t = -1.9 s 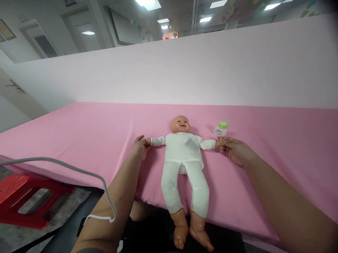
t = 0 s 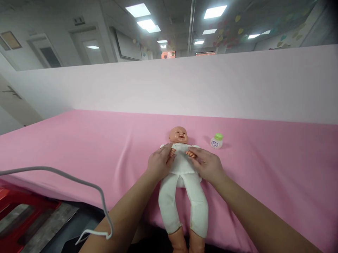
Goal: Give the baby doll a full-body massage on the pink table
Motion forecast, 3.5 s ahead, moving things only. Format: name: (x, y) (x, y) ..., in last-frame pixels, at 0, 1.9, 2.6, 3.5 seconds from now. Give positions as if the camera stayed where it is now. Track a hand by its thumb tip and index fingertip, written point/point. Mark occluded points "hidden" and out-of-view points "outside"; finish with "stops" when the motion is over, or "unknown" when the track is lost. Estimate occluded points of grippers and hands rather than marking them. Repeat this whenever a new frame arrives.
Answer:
left hand: (175, 157)/(174, 145) (174, 161)/(178, 152) (142, 149)/(142, 149) (145, 144)/(146, 144)
right hand: (192, 157)/(187, 149) (190, 162)/(185, 154) (217, 147)/(217, 147) (214, 143)/(213, 142)

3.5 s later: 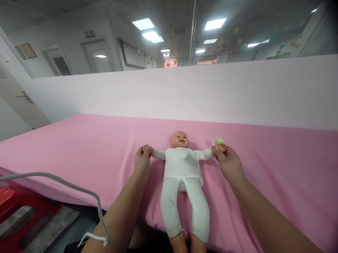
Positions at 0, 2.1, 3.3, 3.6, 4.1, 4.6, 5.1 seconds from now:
left hand: (148, 147)/(149, 147) (149, 146)/(150, 145) (145, 149)/(146, 149) (144, 155)/(143, 155) (144, 156)/(143, 155) (148, 148)/(150, 146) (177, 165)/(182, 157)
right hand: (215, 147)/(214, 147) (211, 150)/(211, 147) (223, 150)/(223, 151) (223, 154)/(223, 154) (227, 154)/(228, 154) (215, 148)/(214, 147) (190, 168)/(183, 160)

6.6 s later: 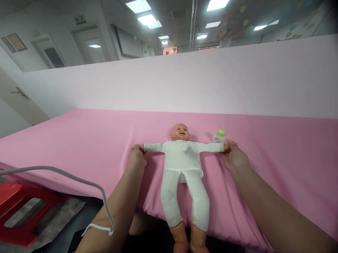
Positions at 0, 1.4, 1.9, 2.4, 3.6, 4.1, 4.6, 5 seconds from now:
left hand: (141, 147)/(141, 145) (145, 141)/(145, 140) (143, 150)/(139, 148) (148, 140)/(148, 137) (162, 147)/(162, 140) (143, 148)/(138, 143) (146, 149)/(144, 145) (156, 190)/(161, 183)

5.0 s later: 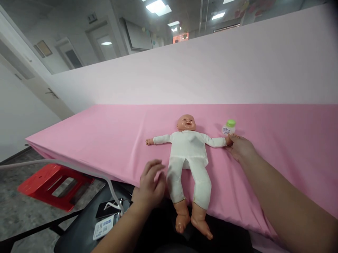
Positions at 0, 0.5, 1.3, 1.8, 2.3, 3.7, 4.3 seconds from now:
left hand: (161, 172)/(165, 166) (188, 236)/(181, 202) (161, 206)/(164, 191) (172, 223)/(179, 209) (160, 209)/(166, 195) (161, 205)/(167, 192) (162, 209)/(167, 195)

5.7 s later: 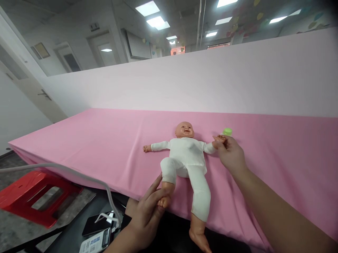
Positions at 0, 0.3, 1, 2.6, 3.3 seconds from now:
left hand: (162, 205)/(168, 191) (156, 220)/(161, 200) (156, 211)/(161, 196) stops

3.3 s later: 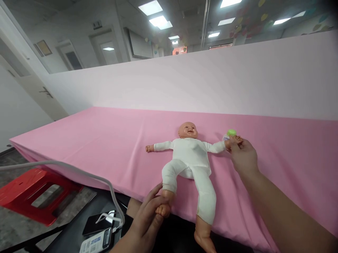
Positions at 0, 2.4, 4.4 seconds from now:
left hand: (160, 215)/(166, 199) (169, 198)/(172, 186) (166, 198)/(171, 184)
right hand: (228, 140)/(229, 141) (210, 147)/(210, 141) (207, 149)/(205, 143)

